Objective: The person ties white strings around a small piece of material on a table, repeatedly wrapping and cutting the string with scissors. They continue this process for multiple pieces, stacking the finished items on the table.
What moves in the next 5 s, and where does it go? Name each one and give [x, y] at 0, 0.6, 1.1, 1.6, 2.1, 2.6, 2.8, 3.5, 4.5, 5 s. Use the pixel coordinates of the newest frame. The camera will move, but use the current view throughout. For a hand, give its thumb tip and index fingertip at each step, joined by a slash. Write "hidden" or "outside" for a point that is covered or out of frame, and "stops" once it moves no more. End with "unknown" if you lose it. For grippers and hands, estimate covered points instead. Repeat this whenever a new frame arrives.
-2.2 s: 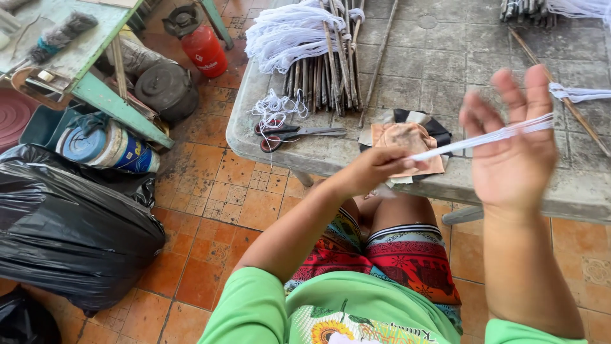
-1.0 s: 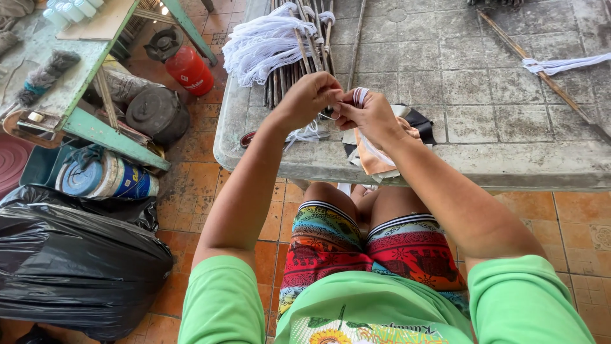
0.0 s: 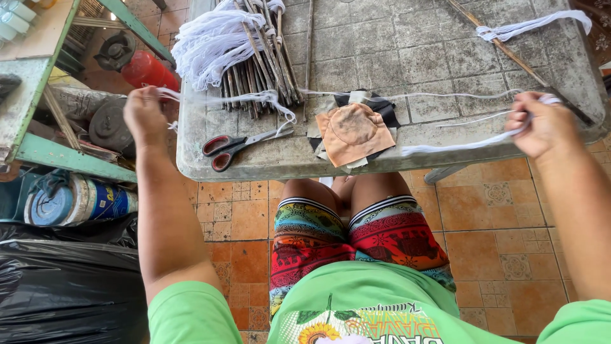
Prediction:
bundle of folded white strings: [496, 140] [407, 107] [448, 152] [452, 150] [477, 149] [476, 150] [476, 151] [514, 149] [427, 133] [391, 142]
loose tangle of white string: [234, 98] [249, 129] stops
left hand: [151, 87]/[157, 93] [391, 110]/[391, 77] [306, 113]/[305, 113] [376, 152]/[370, 145] [358, 133]/[355, 133] [336, 132]/[333, 134] [337, 141]/[334, 142] [330, 142]/[323, 140] [381, 128]/[378, 127] [362, 119]/[360, 113]
right hand: [516, 95]/[528, 95] [374, 121]/[377, 117] [451, 125]/[448, 127] [453, 123]/[450, 124] [487, 112]/[488, 114] [488, 112]/[490, 114] [485, 114]/[486, 116] [525, 102]/[529, 102] [397, 120]/[417, 85] [372, 127]/[374, 125]

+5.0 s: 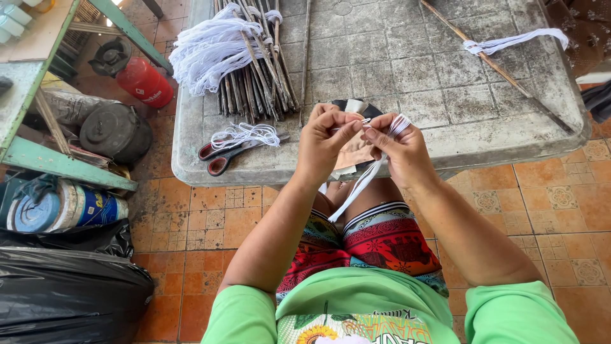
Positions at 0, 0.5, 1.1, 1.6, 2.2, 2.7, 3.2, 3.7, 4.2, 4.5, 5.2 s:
bundle of folded white strings: [387, 145] [395, 134] [374, 144] [400, 122] [326, 120] [291, 108] [356, 128] [450, 140] [460, 131] [400, 122] [460, 166]
loose tangle of white string: [246, 135] [246, 135] [246, 135] [246, 135] [255, 136] [251, 136] [246, 141] [220, 138] stops
left hand: [359, 123]/[357, 118] [354, 124]/[352, 123] [361, 126]/[362, 123] [347, 150]/[358, 155] [252, 122]/[247, 122] [256, 105]/[256, 104] [245, 123]/[251, 123] [256, 101]/[257, 96] [334, 113]/[332, 120] [381, 116]/[377, 105] [322, 110]/[322, 113]
right hand: [368, 131]/[370, 130] [360, 125]/[369, 118] [388, 120]/[384, 136] [455, 78]/[410, 56] [300, 133]/[295, 124] [268, 122]/[269, 118] [364, 69]/[373, 74] [442, 112]/[446, 112] [459, 105]/[458, 102] [372, 128]/[373, 123] [469, 125]/[461, 131]

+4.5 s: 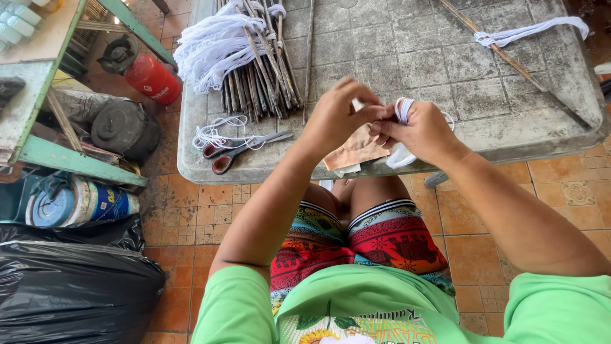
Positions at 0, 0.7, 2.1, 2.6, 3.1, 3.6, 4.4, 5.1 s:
bundle of folded white strings: [404, 119] [468, 163] [476, 161] [504, 133] [405, 166] [381, 171] [399, 155] [391, 131]
left hand: [384, 113]/[380, 102] [325, 107]/[325, 109] [333, 131]/[327, 135] [338, 134]/[334, 127] [374, 157]/[374, 151] [355, 148]/[354, 142] [360, 151]/[359, 148] [365, 174]/[379, 173]
right hand: [375, 125]/[376, 120] [478, 121]/[469, 126] [488, 115]/[487, 129] [474, 120]/[477, 127] [380, 153]/[377, 154] [369, 154]/[370, 153] [367, 147]/[372, 146] [354, 142]/[398, 64]

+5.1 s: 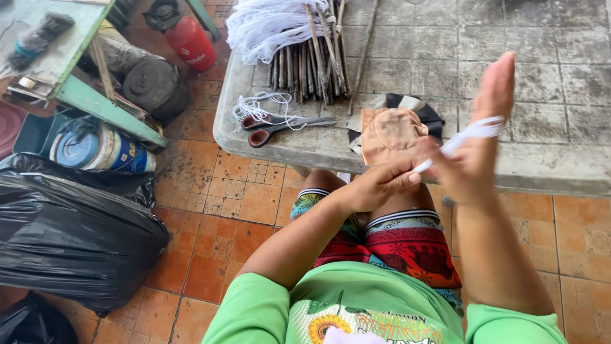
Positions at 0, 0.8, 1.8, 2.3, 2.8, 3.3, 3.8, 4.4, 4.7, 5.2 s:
bundle of folded white strings: [460, 139] [371, 113] [495, 129] [474, 138] [498, 147] [512, 177] [517, 175] [513, 180] [511, 181] [518, 177]
loose tangle of white string: [264, 110] [277, 105] [299, 118] [343, 127] stops
left hand: [417, 177]/[429, 180] [353, 92]/[345, 94] [325, 91]/[324, 81] [394, 118]/[398, 112] [409, 95]/[410, 102] [398, 102]/[396, 105] [408, 123]/[405, 120] [383, 108]/[379, 110] [376, 101]/[370, 109] [374, 112]/[373, 110]
right hand: [424, 142]/[494, 69] [353, 117]/[346, 84] [480, 126]/[483, 121] [453, 144]/[451, 143] [517, 96]/[518, 98] [540, 129]/[542, 132] [548, 125]/[547, 128] [524, 134]/[528, 136] [518, 135]/[517, 137] [544, 129]/[540, 128]

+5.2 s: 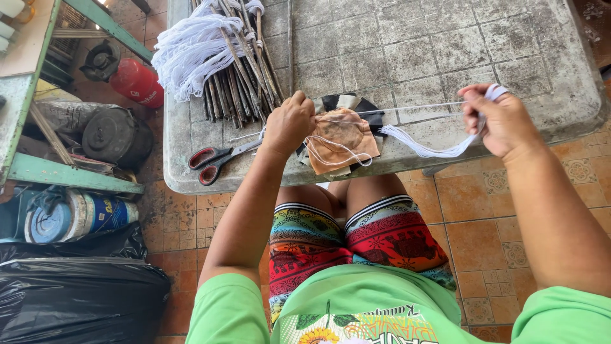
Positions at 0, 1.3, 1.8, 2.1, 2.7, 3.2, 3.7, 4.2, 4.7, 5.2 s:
bundle of folded white strings: [458, 149] [423, 215] [382, 225] [387, 228] [350, 229] [373, 214] [382, 210] [354, 227] [418, 156] [367, 151]
left hand: [310, 118]/[308, 116] [359, 206]/[367, 202] [296, 206]/[298, 191] [356, 214]/[356, 192] [349, 221]/[350, 219] [329, 208]/[333, 206] [344, 209]/[342, 204] [344, 206]/[346, 199] [347, 163]/[342, 160] [330, 143]/[330, 144]
right hand: [469, 96]/[465, 96] [375, 203]/[383, 180] [346, 215]/[342, 191] [346, 211]/[348, 192] [340, 210]/[342, 217] [343, 211]/[342, 208] [347, 210]/[348, 208] [339, 256]/[338, 254] [381, 152]/[378, 149] [340, 157]/[341, 155]

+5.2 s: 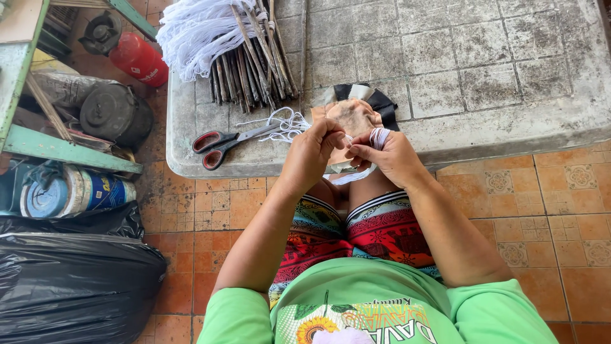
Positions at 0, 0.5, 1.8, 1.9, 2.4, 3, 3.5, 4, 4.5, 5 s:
bundle of folded white strings: [378, 143] [382, 143] [407, 120] [384, 124] [448, 142] [458, 142] [464, 135] [467, 133] [503, 104] outside
loose tangle of white string: [287, 125] [287, 125] [293, 121] [272, 121] stops
left hand: [342, 133]/[342, 134] [339, 133]/[349, 129] [300, 111]/[302, 106] [364, 133]/[369, 95] [263, 109]/[263, 124] [340, 115]/[332, 115] [334, 110]/[330, 113] [337, 113]/[330, 116] [326, 96]/[322, 93] outside
right hand: [351, 148]/[351, 146] [356, 134]/[356, 133] [383, 125]/[381, 125] [357, 144]/[359, 135] [455, 100]/[455, 104] [475, 90]/[476, 89] [500, 84]/[505, 76] [506, 80]/[508, 73] [537, 57]/[567, 34] outside

